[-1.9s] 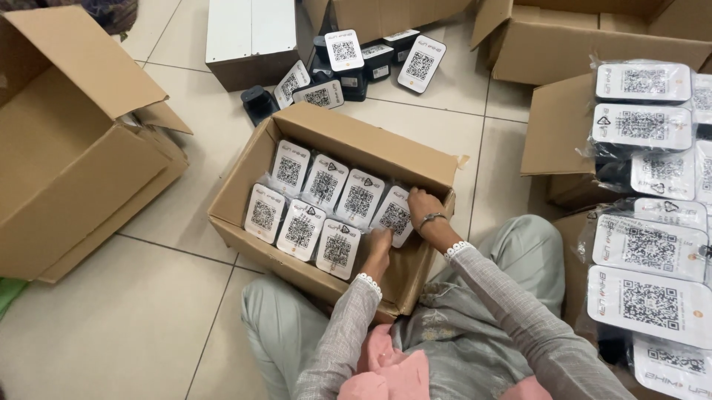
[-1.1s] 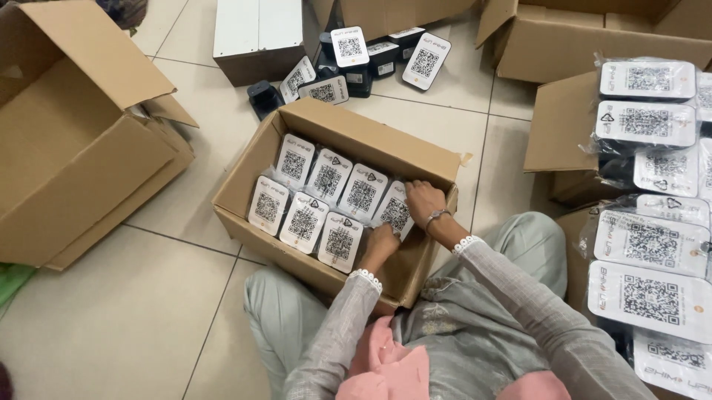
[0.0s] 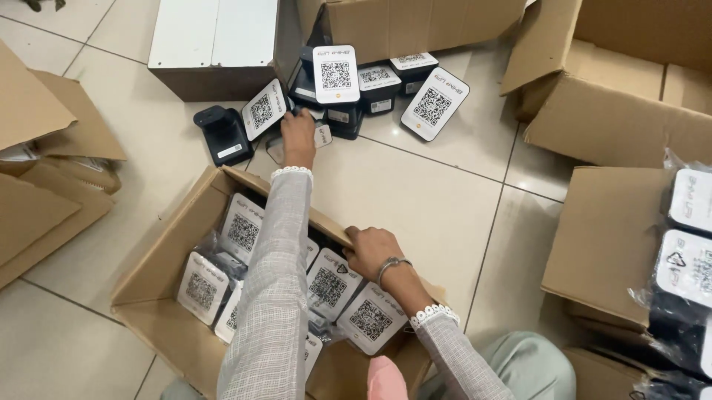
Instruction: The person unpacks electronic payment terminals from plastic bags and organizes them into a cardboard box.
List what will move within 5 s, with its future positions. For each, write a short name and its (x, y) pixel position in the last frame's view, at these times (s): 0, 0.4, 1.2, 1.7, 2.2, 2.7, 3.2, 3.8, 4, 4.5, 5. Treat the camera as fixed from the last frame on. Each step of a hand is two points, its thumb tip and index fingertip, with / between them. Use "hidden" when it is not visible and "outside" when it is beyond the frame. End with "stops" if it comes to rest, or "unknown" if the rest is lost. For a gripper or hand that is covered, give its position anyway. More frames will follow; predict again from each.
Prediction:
black QR payment terminal: (303, 141) (303, 150) (372, 379) (374, 371) (362, 398) (364, 388) (381, 392) stops
black QR payment terminal: (265, 110) (265, 110) (265, 110) (265, 110) (265, 110) (265, 110) (265, 110) (293, 110) (297, 114) (297, 107) (302, 210)
left hand: (302, 132)/(301, 114) (295, 154)/(276, 142) (357, 339)/(358, 325) (357, 339)/(360, 329) (353, 361)/(360, 344) (348, 346)/(363, 337) (334, 283)/(340, 269) (308, 152)/(297, 143) (306, 141)/(292, 136) (288, 129)/(288, 127) (308, 228)/(307, 208)
right hand: (347, 250)/(350, 239) (332, 246)/(344, 234) (371, 349)/(366, 314) (375, 357)/(380, 314) (377, 357)/(371, 332) (378, 338)/(377, 321) (357, 292)/(364, 270) (348, 239)/(351, 232) (352, 248)/(356, 240) (343, 238)/(344, 227) (328, 224)/(332, 214)

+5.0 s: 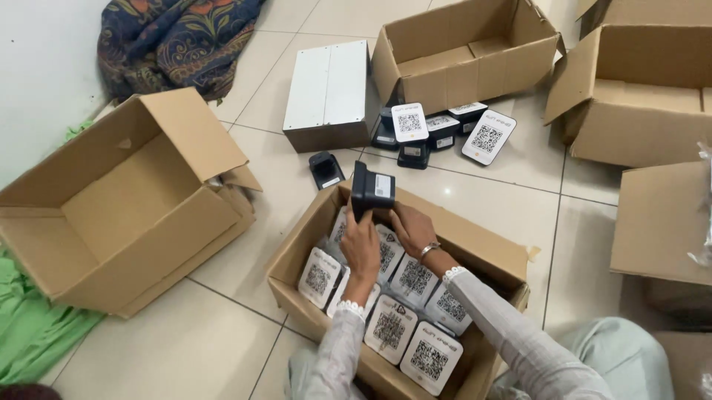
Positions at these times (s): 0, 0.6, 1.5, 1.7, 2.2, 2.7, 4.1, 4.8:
black QR payment terminal: (372, 190) (378, 243) (344, 246) stops
black QR payment terminal: (326, 171) (326, 171) (326, 171) (326, 171) (326, 182) (321, 177) (403, 282) (387, 255)
left hand: (372, 220)/(372, 205) (391, 278)/(392, 258) (371, 256)/(359, 237) (345, 218)/(343, 203) (330, 177)/(315, 159) (317, 165)/(300, 161) (352, 280)/(369, 267) (375, 271)/(373, 262)
right hand: (388, 217)/(390, 214) (386, 246)/(383, 248) (390, 222)/(399, 216) (388, 207)/(399, 186) (387, 235)/(384, 223) (384, 232)/(380, 218) (410, 303)/(414, 291) (400, 276)/(404, 260)

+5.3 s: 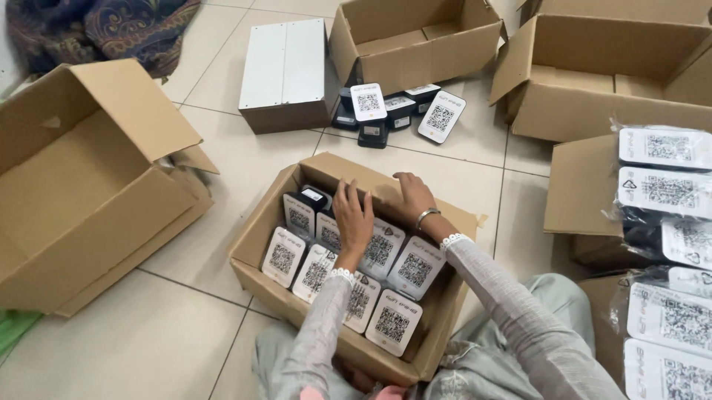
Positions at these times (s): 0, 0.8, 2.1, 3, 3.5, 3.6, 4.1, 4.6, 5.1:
black QR payment terminal: (368, 102) (367, 109) (348, 246) (287, 253) (284, 244) (277, 262) stops
left hand: (370, 191)/(355, 178) (386, 131)/(355, 111) (356, 281)/(337, 241) (304, 268)/(282, 240) (312, 253)/(299, 227) (327, 239)/(316, 213) (388, 175)/(387, 148) (390, 144)/(361, 126) (384, 144)/(354, 136)
right hand: (383, 200)/(396, 177) (390, 228)/(386, 210) (362, 249)/(356, 255) (306, 269)/(308, 261) (319, 258)/(316, 245) (331, 246)/(329, 232) (399, 181)/(403, 172) (389, 205)/(397, 217) (393, 216)/(401, 226)

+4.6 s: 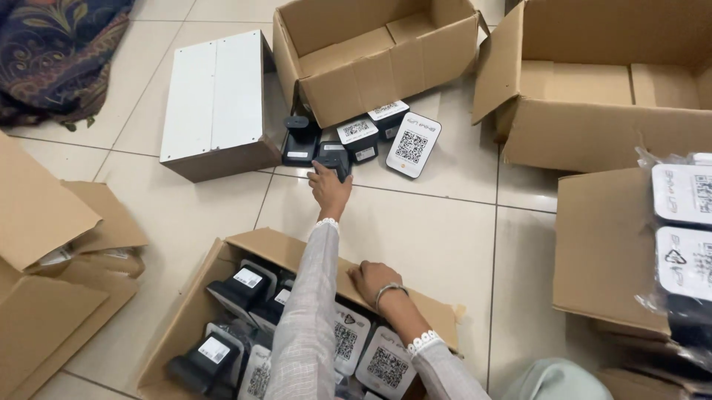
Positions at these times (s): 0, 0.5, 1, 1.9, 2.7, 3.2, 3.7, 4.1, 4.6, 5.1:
black QR payment terminal: (333, 163) (333, 173) (308, 221) (311, 375) (338, 330) (337, 356) stops
black QR payment terminal: (412, 144) (412, 144) (412, 144) (412, 144) (412, 144) (412, 144) (412, 144) (411, 160) (407, 170) (380, 316)
left hand: (351, 178)/(312, 160) (346, 176)/(307, 171) (303, 223)/(268, 211) (312, 365)/(293, 336) (312, 360)/(305, 337) (319, 322)/(308, 301) (415, 230)/(394, 207) (425, 188)/(383, 151) (420, 195)/(375, 160) (397, 340)/(333, 291)
right hand: (350, 267)/(363, 276) (355, 281)/(369, 289) (354, 256)/(360, 249) outside/(337, 377) (355, 334)/(360, 314) (367, 336)/(368, 313) (419, 266)/(431, 246) (439, 244)/(455, 220) (443, 237)/(457, 216) (378, 323)/(382, 300)

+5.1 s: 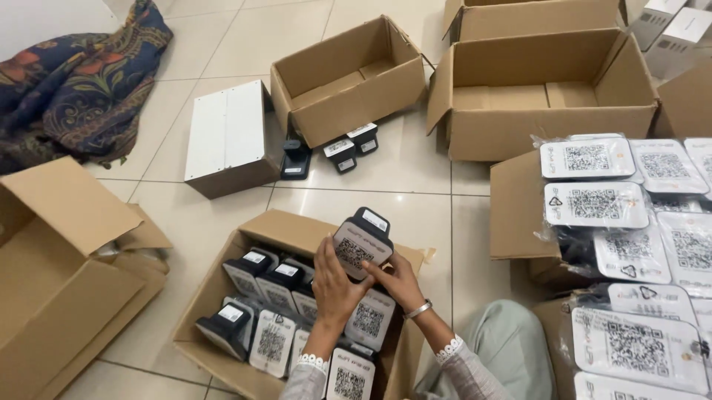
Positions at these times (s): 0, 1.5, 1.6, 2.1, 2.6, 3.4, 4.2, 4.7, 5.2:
black QR payment terminal: (362, 247) (296, 335) (298, 334) (285, 345) stops
black QR payment terminal: (340, 154) (340, 154) (340, 154) (340, 154) (353, 160) (358, 172) (350, 299) (327, 356) (327, 359)
left hand: (379, 274)/(326, 236) (288, 327)/(280, 305) (288, 325)/(281, 303) (345, 217)/(336, 201) (370, 175)/(343, 160) (363, 179)/(342, 172) (335, 311)/(364, 307) (313, 339)/(317, 323) (311, 356)/(313, 344)
right hand: (364, 266)/(368, 253) (315, 361)/(314, 351) (317, 359)/(315, 348) (368, 243)/(367, 228) (402, 217)/(405, 202) (410, 209)/(411, 196) (364, 315)/(365, 295) (334, 365)/(337, 352) (350, 382)/(350, 360)

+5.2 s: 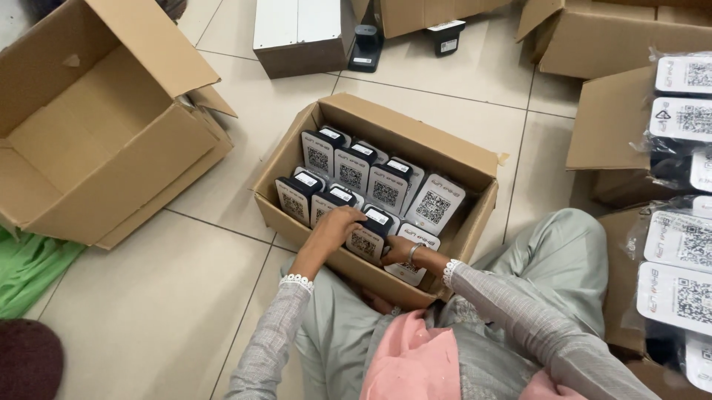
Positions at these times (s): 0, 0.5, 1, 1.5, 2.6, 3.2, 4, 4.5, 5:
black QR payment terminal: (365, 49) (365, 49) (365, 49) (367, 62) (395, 181) (431, 235) (424, 244) (424, 244) hidden
left hand: (359, 226)/(362, 216) (385, 138)/(382, 120) (388, 78)/(369, 62) (386, 63)/(373, 45) (389, 144)/(388, 145) (444, 196)/(436, 201) (443, 192)/(444, 186) (460, 103)/(450, 88) (464, 39)/(427, 29)
right hand: (381, 263)/(381, 247) (412, 156)/(418, 130) (393, 157)/(389, 148) (394, 161)/(393, 157) (427, 168)/(412, 163) (435, 230)/(442, 227) (444, 214)/(447, 211) (497, 120)/(495, 112) (500, 109)/(501, 101)

